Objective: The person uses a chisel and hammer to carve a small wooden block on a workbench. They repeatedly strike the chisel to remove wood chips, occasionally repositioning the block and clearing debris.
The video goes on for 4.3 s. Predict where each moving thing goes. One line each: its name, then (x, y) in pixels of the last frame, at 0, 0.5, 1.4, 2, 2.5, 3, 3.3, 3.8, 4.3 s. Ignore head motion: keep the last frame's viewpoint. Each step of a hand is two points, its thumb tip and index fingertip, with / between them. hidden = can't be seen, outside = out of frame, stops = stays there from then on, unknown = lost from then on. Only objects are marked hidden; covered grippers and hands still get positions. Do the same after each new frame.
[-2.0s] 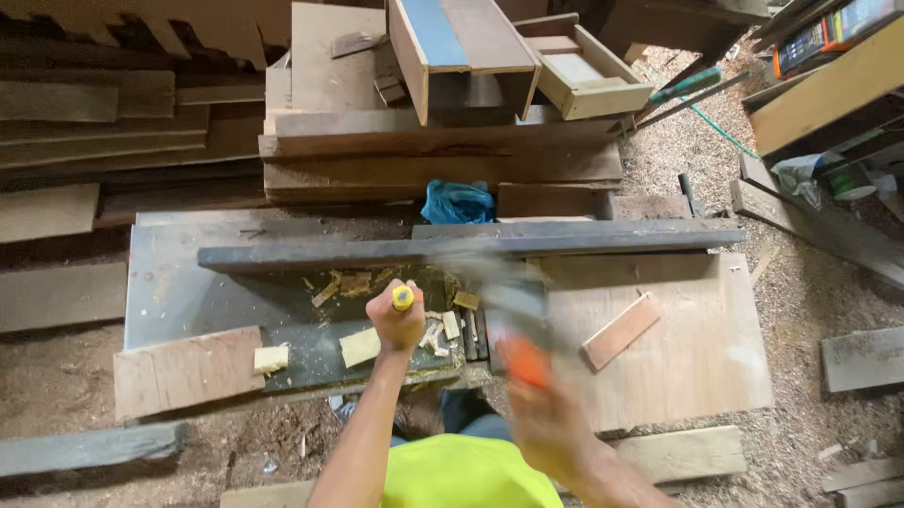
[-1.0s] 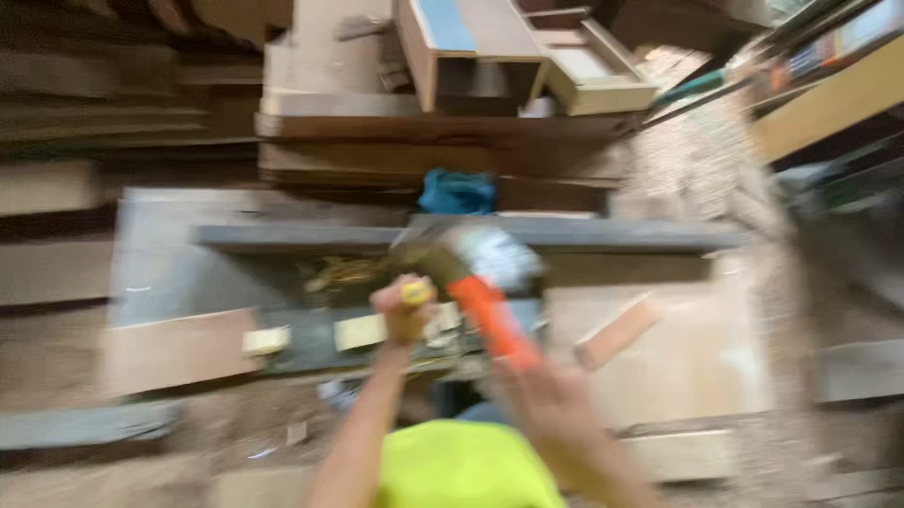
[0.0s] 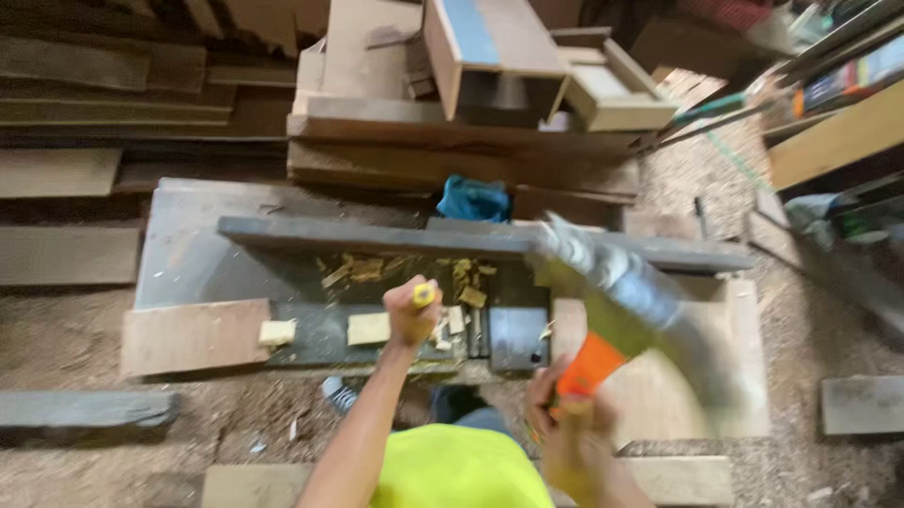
claw hammer with orange and black handle: (589, 367) (482, 333) (462, 347) (471, 350) (470, 350) (472, 346) (462, 343) (469, 347) (469, 347)
yellow-handled chisel: (422, 296) (417, 299) (366, 285) (357, 282) (358, 275) (343, 265) (352, 280) (341, 303) (353, 298)
left hand: (430, 290)/(422, 305) (434, 285)/(420, 306) (376, 267)/(373, 288) (368, 262)/(361, 282) (369, 256)/(363, 277) (358, 250)/(357, 272) (364, 260)/(363, 281) (295, 285)/(303, 309) (358, 273)/(368, 299)
right hand: (567, 381)/(537, 380) (486, 339)/(490, 376) (465, 354)/(477, 390) (473, 352)/(478, 383) (470, 354)/(476, 389) (472, 353)/(479, 385) (467, 351)/(477, 386) (473, 354)/(481, 386) (471, 357)/(477, 377)

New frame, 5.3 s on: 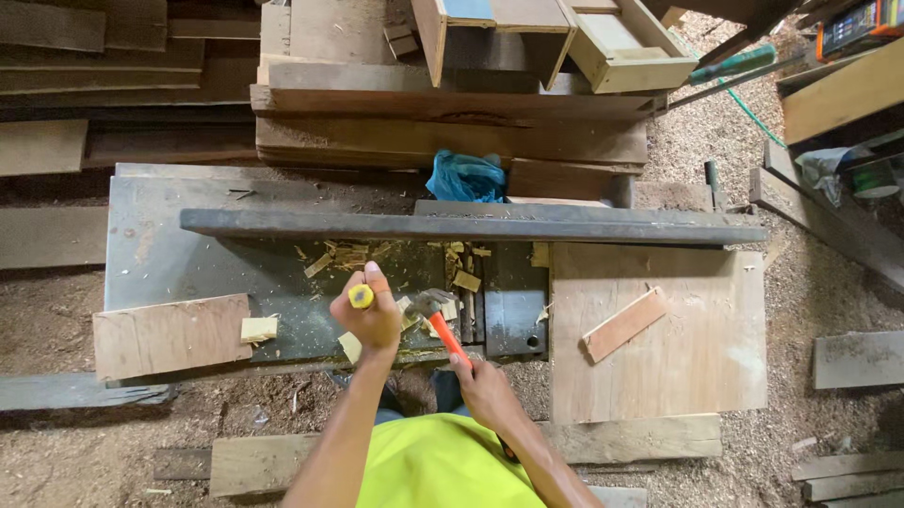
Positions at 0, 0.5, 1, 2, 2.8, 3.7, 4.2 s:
claw hammer with orange and black handle: (452, 344) (478, 325) (482, 344) (522, 372) (518, 349) (456, 359) (455, 362)
yellow-handled chisel: (364, 298) (387, 295) (405, 282) (405, 310) (420, 295) (411, 300) (351, 290)
left hand: (366, 265)/(373, 298) (397, 264)/(395, 292) (415, 268)/(407, 286) (418, 283)/(409, 293) (429, 275)/(419, 289) (425, 274)/(409, 301) (363, 264)/(368, 287)
right hand: (457, 358)/(468, 390) (491, 351)/(489, 375) (519, 401)/(514, 383) (527, 386)/(508, 402) (512, 393)/(519, 418) (451, 384)/(462, 393) (451, 383)/(463, 397)

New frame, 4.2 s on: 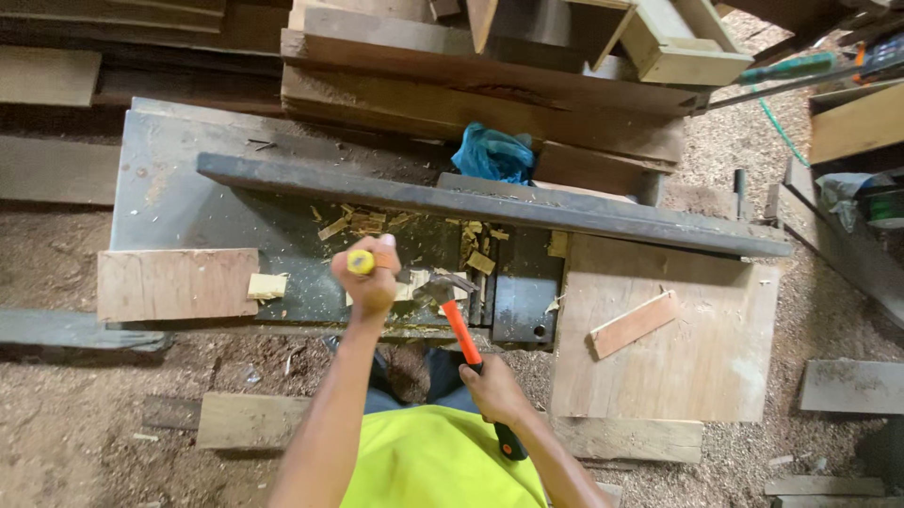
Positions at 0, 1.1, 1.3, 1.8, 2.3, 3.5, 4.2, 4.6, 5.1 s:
claw hammer with orange and black handle: (468, 347) (476, 352) (476, 354) (482, 350) (483, 347) (492, 327) (566, 481) (625, 465) (534, 384)
yellow-handled chisel: (373, 265) (342, 273) (367, 239) (395, 294) (398, 298) (415, 285) (419, 297) (443, 301) (428, 277)
left hand: (387, 239)/(391, 263) (296, 243)/(316, 269) (389, 206)/(388, 242) (405, 260)/(405, 290) (407, 263)/(405, 295) (427, 253)/(423, 279) (437, 261)/(425, 288) (459, 269)/(441, 294) (451, 256)/(437, 269)
right hand: (463, 368)/(474, 383) (467, 364)/(480, 385) (466, 366)/(479, 386) (464, 364)/(476, 379) (469, 361)/(481, 375) (489, 353)/(494, 353) (551, 414)/(556, 383) (593, 452)/(579, 447) (535, 405)/(536, 403)

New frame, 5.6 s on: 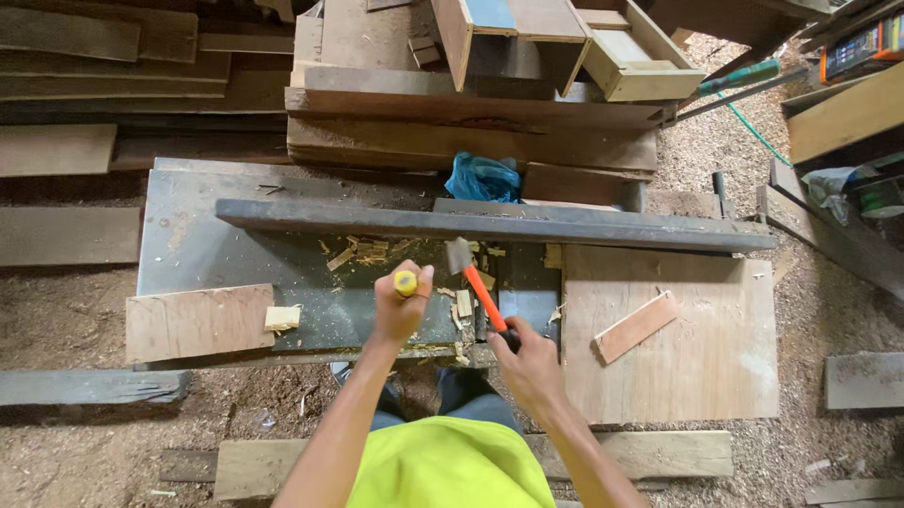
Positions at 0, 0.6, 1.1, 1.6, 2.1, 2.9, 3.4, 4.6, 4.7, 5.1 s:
claw hammer with orange and black handle: (490, 309) (454, 316) (479, 259) stops
yellow-handled chisel: (405, 285) (391, 357) (459, 288) stops
pale rectangular wooden block: (331, 408) (331, 408) (331, 408) (331, 408) (331, 408) (381, 324) (438, 333) (461, 297) (457, 321) (436, 301)
left hand: (429, 269)/(419, 290) (445, 362)/(446, 353) (417, 372)/(424, 352) (363, 446)/(351, 423) (368, 405)/(343, 389) (387, 344)/(364, 321) (437, 365)/(415, 337) (448, 311)/(451, 307) (448, 318)/(460, 316) (442, 321)/(420, 290)
right hand: (495, 333)/(502, 329) (475, 329)/(481, 309) (455, 397)/(459, 374) (419, 452)/(423, 420) (386, 394)/(381, 347) (401, 344)/(397, 315) (451, 358)/(455, 329) (479, 289)/(471, 286) (475, 289)/(467, 290) (460, 292)/(458, 295)

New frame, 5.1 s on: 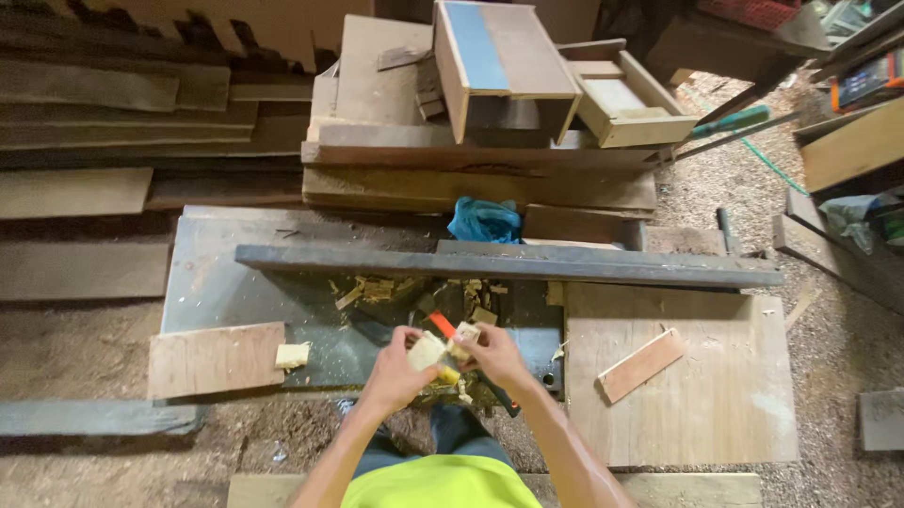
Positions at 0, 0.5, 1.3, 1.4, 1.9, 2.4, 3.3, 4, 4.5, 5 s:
claw hammer with orange and black handle: (449, 332) (456, 342) (488, 333) (503, 331) (511, 332) (521, 337) (507, 333) (527, 324) (719, 283) (588, 307)
yellow-handled chisel: (441, 370) (441, 370) (441, 370) (441, 370) (441, 370) (457, 341) (452, 256) (455, 266) stops
pale rectangular wooden block: (425, 351) (375, 339) (359, 309) (377, 311) stops
small pale wood offcut: (463, 339) (442, 321) (442, 321) (442, 321) (442, 321) (442, 321) (442, 321) (442, 321) hidden hidden
left hand: (436, 366)/(415, 335) (386, 353)/(368, 322) (397, 332)/(397, 299) (420, 349)/(419, 313) (444, 317)/(448, 300) (472, 373)/(480, 358) (458, 254)/(442, 265) (461, 261)/(448, 279) (468, 268)/(456, 283) (462, 265)/(447, 279)
right hand: (455, 336)/(454, 338) (450, 358)/(459, 331) (496, 348)/(499, 356) (506, 348)/(506, 358) (506, 351)/(512, 363) (505, 361)/(514, 365) (489, 357)/(491, 359) (504, 351)/(505, 349) (560, 363)/(564, 349) (520, 356)/(526, 341)

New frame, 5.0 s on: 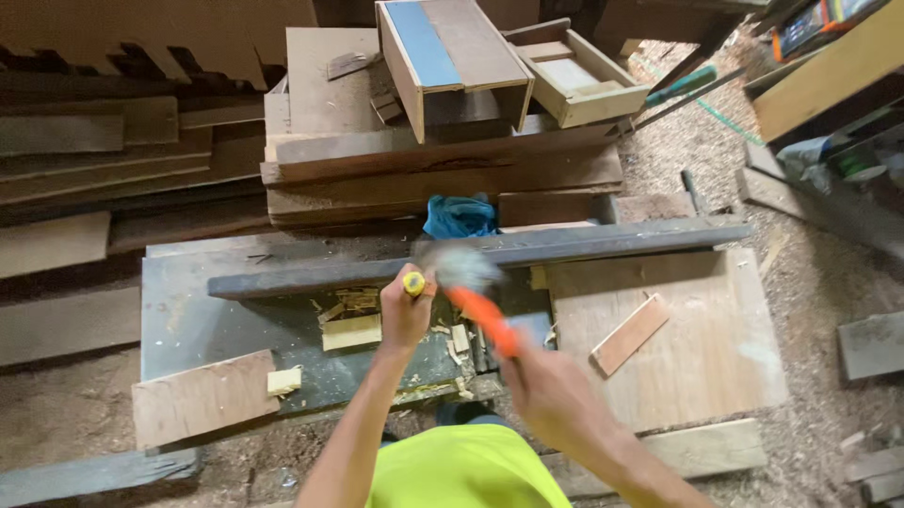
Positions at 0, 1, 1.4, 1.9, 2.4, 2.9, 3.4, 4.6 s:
claw hammer with orange and black handle: (492, 323) (496, 301) (505, 316) (500, 298) (510, 302) (543, 296) (544, 328) (544, 296)
yellow-handled chisel: (412, 285) (419, 289) (437, 287) (421, 301) (436, 281) (422, 275) (425, 290) (445, 286)
left hand: (434, 270)/(422, 287) (450, 278)/(435, 293) (450, 282)/(437, 295) (445, 283)/(435, 289) (447, 281)/(435, 298) (446, 274)/(436, 293) (441, 277)/(429, 297) (445, 283)/(436, 300)
right hand: (496, 355)/(502, 339) (514, 341)/(521, 338) (511, 347)/(515, 344) (543, 355)/(539, 349) (533, 360)/(537, 364) (551, 356)/(556, 356) (557, 381)/(547, 369) (576, 345)/(565, 375)

